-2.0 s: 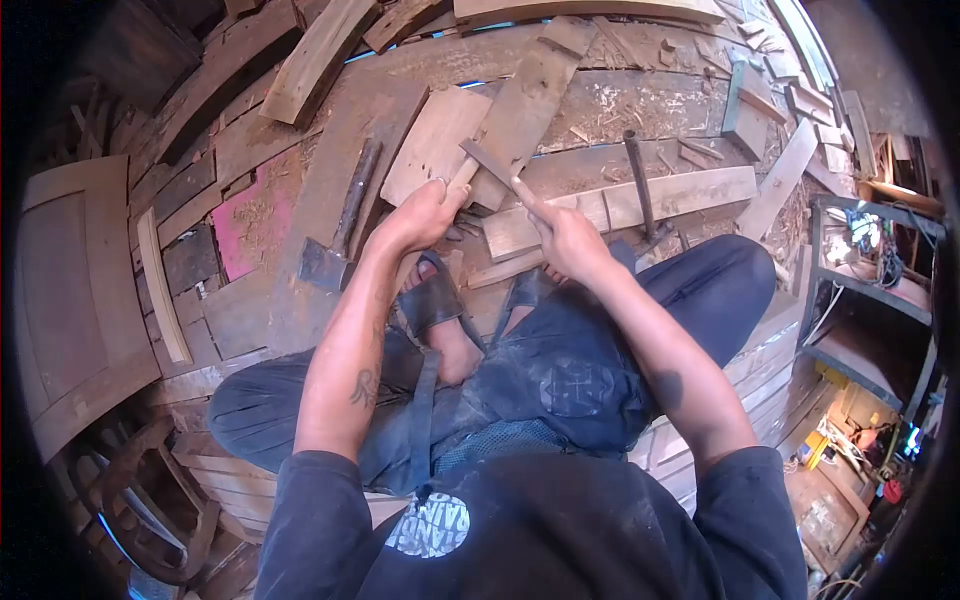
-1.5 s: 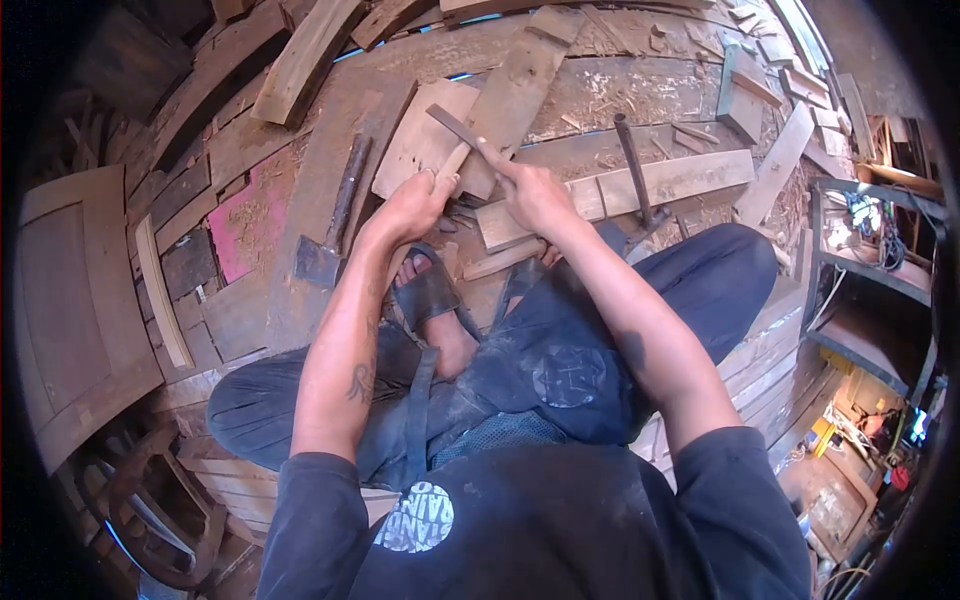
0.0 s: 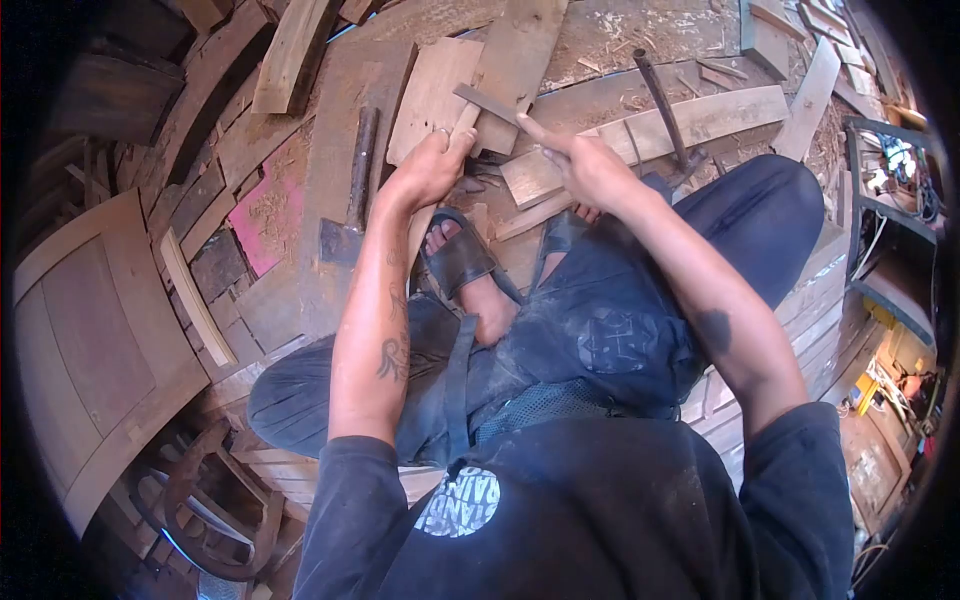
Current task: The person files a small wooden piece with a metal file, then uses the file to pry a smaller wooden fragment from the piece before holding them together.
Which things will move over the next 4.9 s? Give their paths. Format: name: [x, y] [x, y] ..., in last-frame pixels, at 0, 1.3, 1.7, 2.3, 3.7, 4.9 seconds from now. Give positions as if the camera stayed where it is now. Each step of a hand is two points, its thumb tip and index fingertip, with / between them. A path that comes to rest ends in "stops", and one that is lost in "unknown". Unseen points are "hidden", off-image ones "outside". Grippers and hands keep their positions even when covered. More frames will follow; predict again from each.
flat metal file: [498, 109] [485, 98] [485, 104] [481, 95] [572, 71] [494, 106]
left hand: [473, 133]/[453, 152] [477, 135]/[460, 164] [472, 130]/[454, 159] [475, 130]/[454, 169] [484, 147]/[453, 148] [492, 143]/[461, 170]
right hand: [547, 151]/[516, 118] [548, 144]/[514, 109] [539, 147]/[502, 107] [541, 141]/[507, 104] [607, 125]/[604, 85] [542, 136]/[525, 110]

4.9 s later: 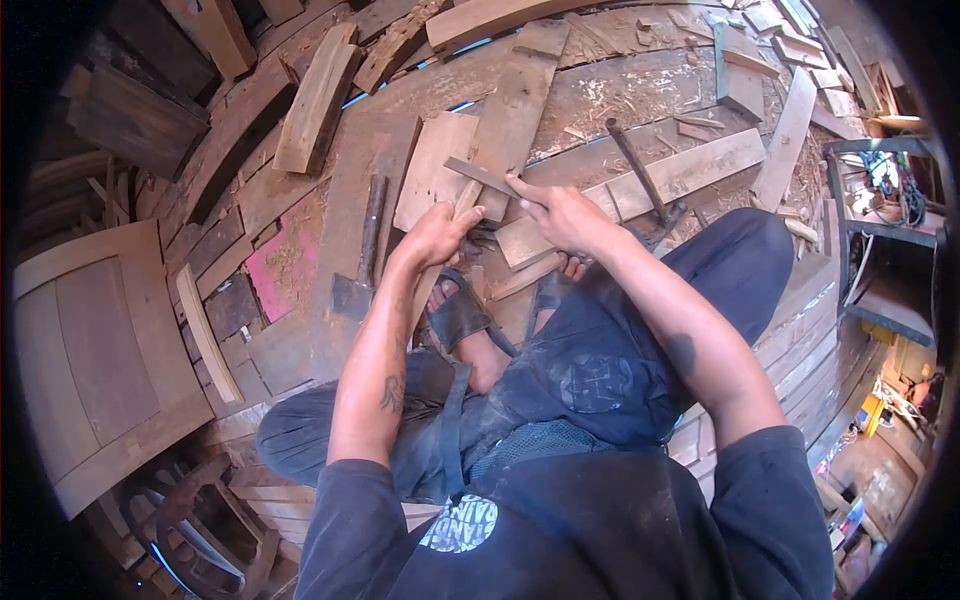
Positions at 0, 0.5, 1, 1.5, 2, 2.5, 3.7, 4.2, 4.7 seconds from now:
flat metal file: [486, 178] [488, 170] [481, 171] [484, 169] [478, 170] [479, 169] [509, 193] stops
right hand: [526, 204]/[512, 181] [527, 193]/[515, 170] [523, 191]/[511, 169] [526, 190]/[511, 166] [520, 193]/[505, 169] [520, 194]/[506, 170] [547, 222]/[529, 199] [547, 225]/[531, 201] [556, 223]/[537, 195]

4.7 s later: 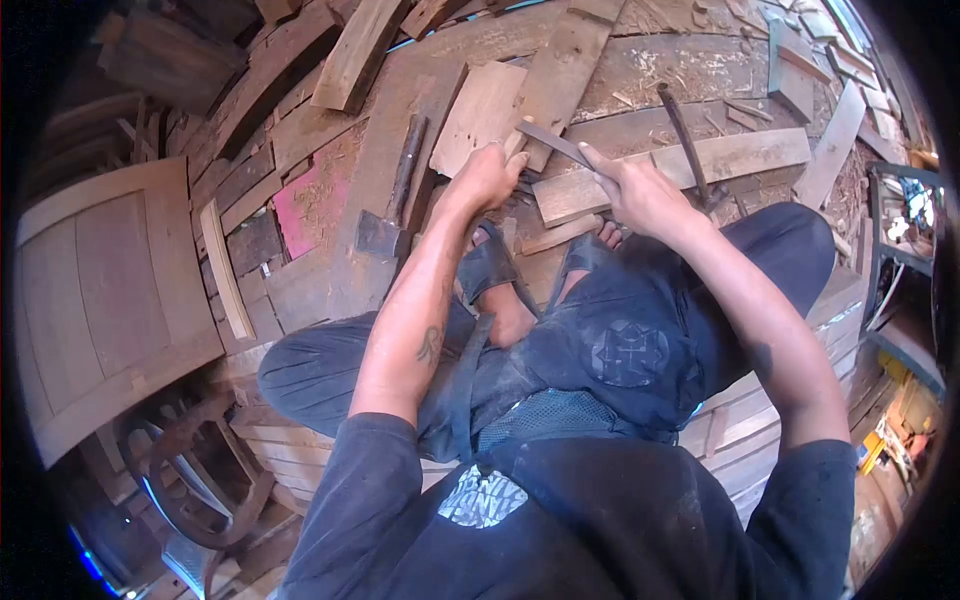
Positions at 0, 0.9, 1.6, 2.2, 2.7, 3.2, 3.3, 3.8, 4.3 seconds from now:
flat metal file: [558, 144] [549, 137] [567, 109] [542, 137] [547, 141] [539, 140] [523, 130] stops
left hand: [526, 158]/[497, 168] [527, 156]/[493, 161] [507, 153]/[485, 166] stops
right hand: [599, 178]/[582, 148] [589, 175]/[574, 145] [604, 144]/[590, 113] [587, 175]/[565, 149] [594, 176]/[571, 150] [583, 177]/[563, 150] [569, 168]/[551, 141] stops

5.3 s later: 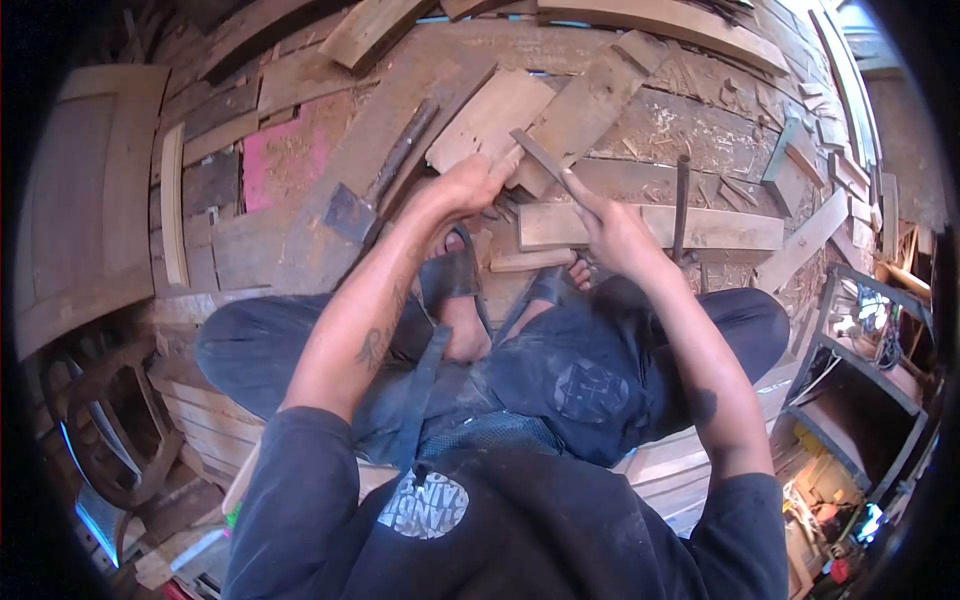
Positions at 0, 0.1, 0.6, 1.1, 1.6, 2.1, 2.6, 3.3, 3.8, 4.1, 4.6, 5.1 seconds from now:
flat metal file: [543, 157] [521, 131] [526, 138] [528, 139] [532, 140] [536, 138] [571, 171] [533, 141] [540, 156] [530, 140] [521, 132] [519, 126]
right hand: [580, 210]/[567, 174] [555, 180]/[545, 148] [560, 189]/[548, 152] [560, 194]/[548, 157] [565, 189]/[553, 154] [565, 179]/[552, 147] [607, 214]/[592, 182] [574, 187]/[554, 154] [581, 205]/[564, 177] [570, 178]/[551, 151] [556, 166]/[541, 140] [551, 165]/[539, 137]

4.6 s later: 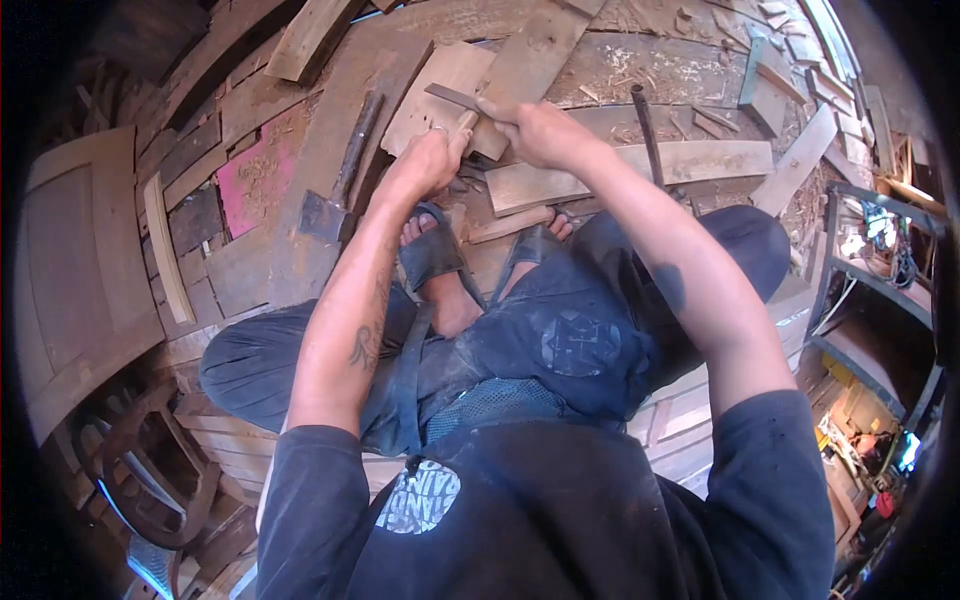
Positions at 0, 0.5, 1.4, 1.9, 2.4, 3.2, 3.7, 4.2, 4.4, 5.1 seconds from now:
flat metal file: [461, 99] [457, 94] [465, 97] [469, 105] [514, 115] [505, 131] [495, 131] [482, 119] [486, 125] [459, 98]
left hand: [467, 131]/[444, 152] [465, 132]/[448, 150] [471, 130]/[447, 152] [468, 120]/[443, 156] [471, 142]/[452, 157] [469, 136]/[448, 159] [473, 150]/[452, 166] [472, 145]/[453, 161] [473, 141]/[455, 163] [471, 137]/[444, 153]
right hand: [502, 124]/[483, 103] [497, 124]/[481, 100] [510, 134]/[490, 110] [510, 146]/[497, 117] [558, 154]/[539, 124] [550, 169]/[528, 140] [543, 162]/[513, 135] [528, 155]/[507, 129] [532, 165]/[512, 137] [510, 126]/[483, 101]

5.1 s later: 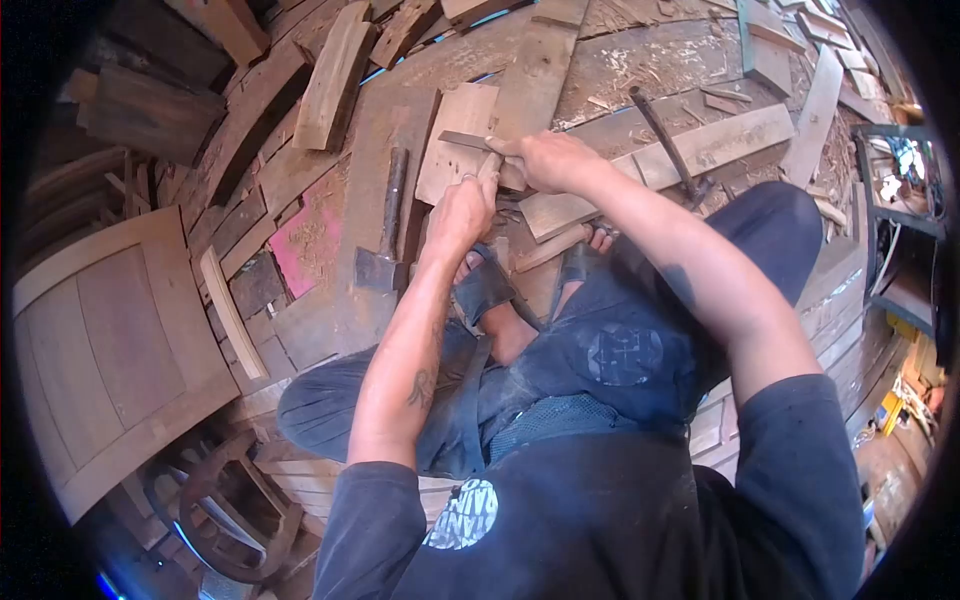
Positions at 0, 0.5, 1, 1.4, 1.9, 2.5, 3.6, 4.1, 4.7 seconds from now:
flat metal file: [473, 141] [478, 139] [477, 137] [509, 158] [526, 166] [499, 155] [629, 182] [590, 136] [522, 176]
left hand: [491, 176]/[472, 195] [494, 174]/[473, 196] [493, 176]/[473, 195] [496, 175]/[480, 196] [498, 178]/[483, 197] [494, 175]/[475, 201] [497, 178]/[483, 158] [487, 181]/[470, 171] [481, 173]/[461, 185]
right hand: [525, 157]/[495, 139] [528, 158]/[501, 140] [522, 161]/[494, 142] [563, 189]/[540, 167] [590, 207]/[553, 177] [566, 196]/[530, 160] [670, 231]/[655, 172] [639, 216]/[633, 172] [578, 227]/[559, 192]

